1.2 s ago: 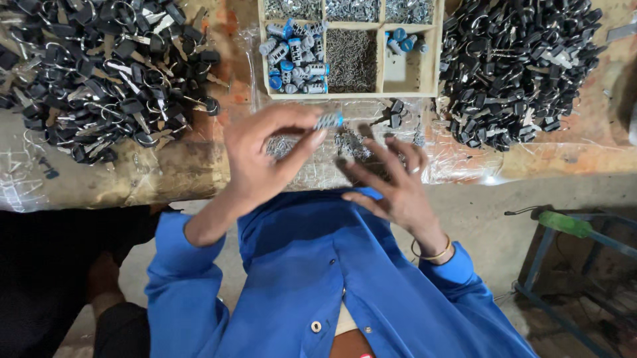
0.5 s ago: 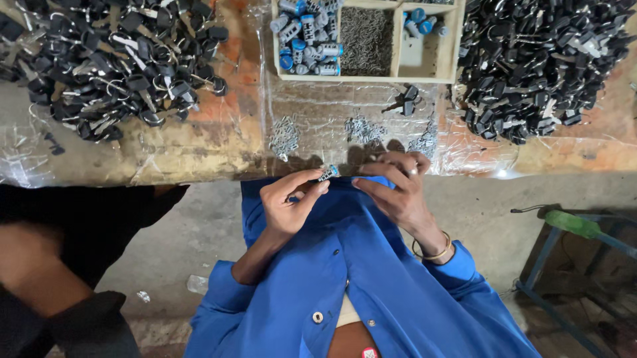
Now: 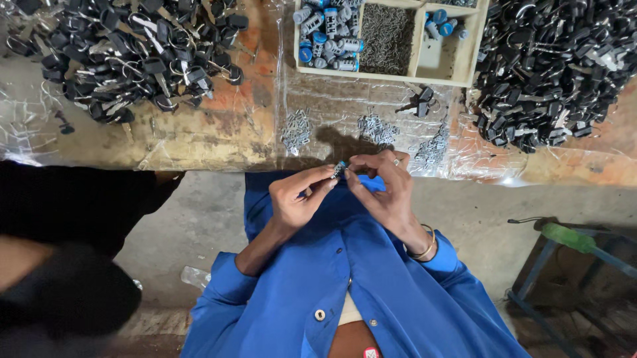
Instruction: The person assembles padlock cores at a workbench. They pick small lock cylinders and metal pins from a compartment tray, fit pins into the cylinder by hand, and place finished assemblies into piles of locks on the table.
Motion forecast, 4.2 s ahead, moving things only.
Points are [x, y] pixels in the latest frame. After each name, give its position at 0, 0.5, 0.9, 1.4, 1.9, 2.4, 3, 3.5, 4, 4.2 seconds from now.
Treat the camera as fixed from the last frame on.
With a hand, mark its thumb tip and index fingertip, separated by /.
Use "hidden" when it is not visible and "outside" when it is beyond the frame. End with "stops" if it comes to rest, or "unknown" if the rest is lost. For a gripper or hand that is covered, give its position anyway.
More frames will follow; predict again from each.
small metal lock cylinder with blue cap: [338, 170] [294, 163] [317, 166] [305, 168] [337, 170] [344, 173] [349, 176] [344, 173] [345, 172] [350, 177]
left hand: [333, 181]/[330, 169] [291, 177]/[285, 166] [313, 178]/[308, 167] [300, 179]/[296, 169] [327, 182]/[326, 170] [336, 183]/[335, 170] [341, 187]/[339, 178] [336, 184]/[333, 173] [339, 185]/[335, 173] [343, 189]/[343, 179]
right hand: [348, 176]/[352, 163] [318, 179]/[316, 154] [334, 174]/[331, 163] [315, 177]/[316, 156] [356, 172]/[354, 164] [355, 181]/[366, 161] [370, 181]/[378, 166] [384, 189]/[384, 183] [352, 182]/[356, 173] [360, 192]/[363, 181]

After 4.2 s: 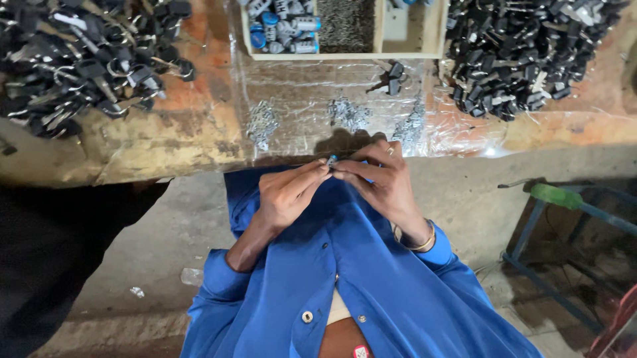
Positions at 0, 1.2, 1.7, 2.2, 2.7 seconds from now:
small metal lock cylinder with blue cap: [330, 162] [320, 158] [323, 155] [318, 155] [314, 154]
left hand: [325, 176]/[323, 166] [315, 170]/[310, 159] [318, 169]/[312, 156] [307, 167]/[307, 155] [306, 168]/[303, 155]
right hand: [343, 177]/[345, 165] [346, 183]/[346, 176] [336, 166]/[340, 160] [335, 160]/[339, 139] [337, 169]/[340, 155]

